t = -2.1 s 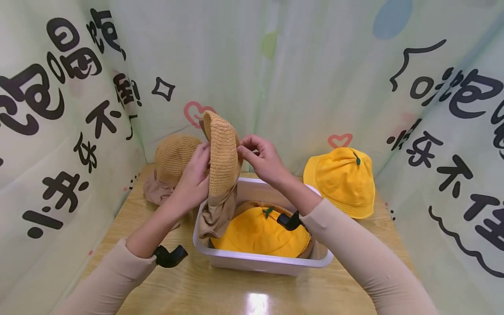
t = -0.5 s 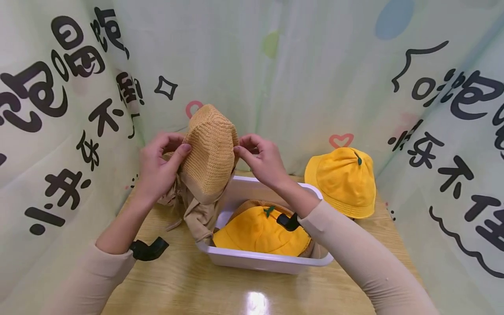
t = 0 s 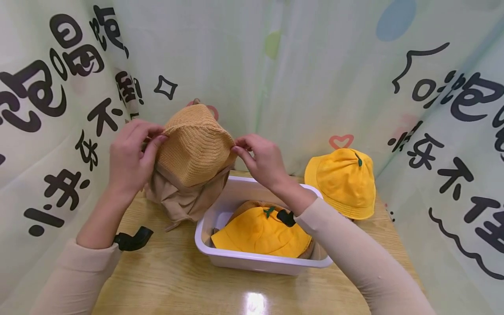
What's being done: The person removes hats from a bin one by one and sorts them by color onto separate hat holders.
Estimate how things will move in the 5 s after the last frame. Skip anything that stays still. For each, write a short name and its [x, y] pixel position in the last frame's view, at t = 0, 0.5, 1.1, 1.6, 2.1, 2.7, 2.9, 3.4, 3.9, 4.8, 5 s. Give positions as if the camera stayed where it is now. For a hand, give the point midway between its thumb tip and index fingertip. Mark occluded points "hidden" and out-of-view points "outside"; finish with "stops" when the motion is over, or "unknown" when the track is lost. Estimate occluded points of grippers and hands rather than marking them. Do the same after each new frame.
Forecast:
tan woven hat with brown fabric brim: [194, 159] [186, 155] [184, 155] [181, 158] [182, 158] [183, 159] [183, 159] [184, 158] stops
left hand: [174, 133] [166, 130] [163, 131] [164, 133] [165, 133] [166, 136] [167, 136] [167, 137] [173, 139] [207, 145] [206, 145]
right hand: [241, 148] [232, 147] [227, 152] [224, 155] [223, 157] [221, 156] [222, 155] [220, 152] [220, 152] [212, 147] [211, 148]

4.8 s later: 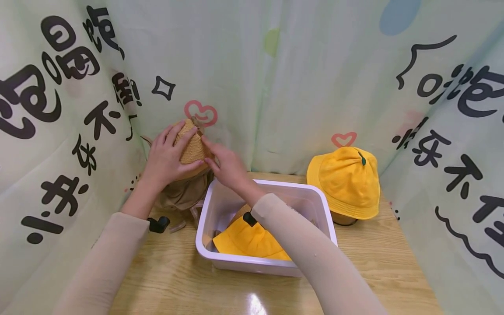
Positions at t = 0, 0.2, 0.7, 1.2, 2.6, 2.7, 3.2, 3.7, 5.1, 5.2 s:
right hand: [212, 149] [211, 149] [209, 153] [208, 159] [209, 157] [209, 158] [212, 159] [212, 159] [221, 163] [224, 163]

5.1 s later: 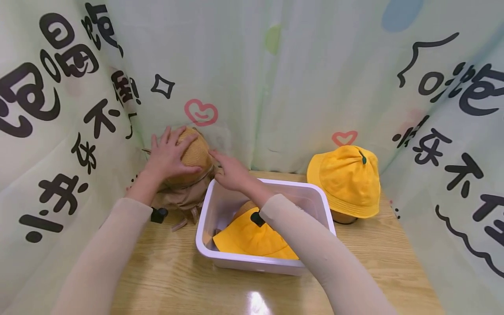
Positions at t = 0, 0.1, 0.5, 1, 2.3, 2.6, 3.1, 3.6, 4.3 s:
yellow bucket hat with green sprout: [258, 235] [258, 235] [258, 235] [258, 235] [268, 240] [271, 241] [284, 226] [288, 211] [304, 191]
left hand: [207, 152] [208, 152] [215, 171] [239, 213] [246, 220] [247, 220] [248, 221] stops
right hand: [221, 161] [224, 162] [246, 170] [260, 200] [265, 217] [271, 217] [278, 203] [286, 200] [315, 169]

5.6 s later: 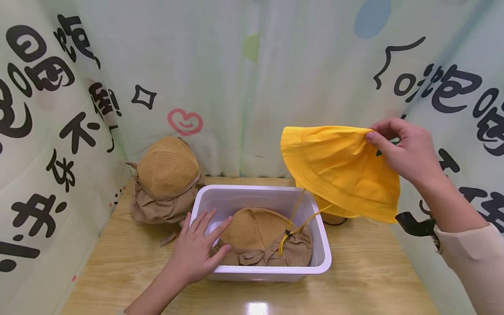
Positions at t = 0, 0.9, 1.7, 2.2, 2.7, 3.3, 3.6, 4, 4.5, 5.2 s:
yellow bucket hat with green sprout: [346, 169] [376, 156] [395, 148] [388, 154] [364, 168] [357, 170] [352, 172] [351, 168] [345, 174] [338, 181]
right hand: [373, 136] [408, 118] [434, 106] [421, 112] [391, 131] [380, 136] [376, 137] [378, 131] [367, 139] [353, 151]

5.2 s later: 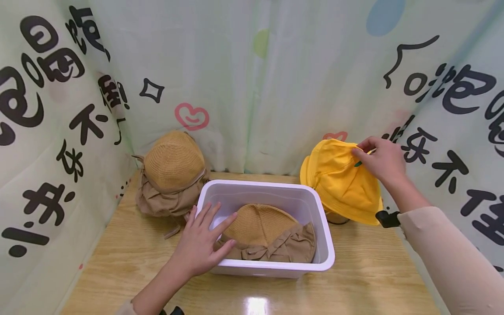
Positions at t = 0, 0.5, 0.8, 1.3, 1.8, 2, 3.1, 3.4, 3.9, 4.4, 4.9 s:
yellow bucket hat with green sprout: [344, 179] [356, 166] [344, 180] [344, 179] [347, 179] [348, 180] [348, 177] [347, 176] [346, 177] [345, 179] [341, 180]
right hand: [360, 150] [384, 131] [363, 152] [365, 152] [378, 155] [384, 158] [376, 156] [373, 152] [371, 152] [371, 156] [369, 158]

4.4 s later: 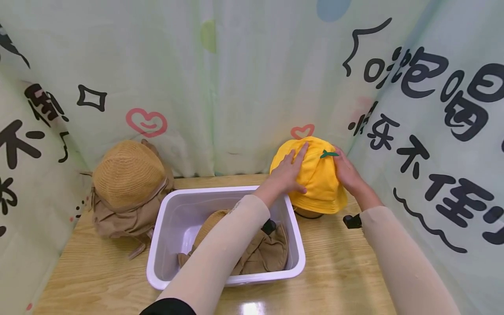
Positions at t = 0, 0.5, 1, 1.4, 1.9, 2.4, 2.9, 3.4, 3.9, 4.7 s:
left hand: [313, 166] [307, 168] [319, 168] [315, 170] [312, 166] [308, 168] [286, 158] [260, 180] [247, 206] [239, 208]
right hand: [338, 147] [337, 150] [333, 163] [328, 170] [325, 157] [330, 162] [327, 174] [290, 200] [275, 221] [275, 228]

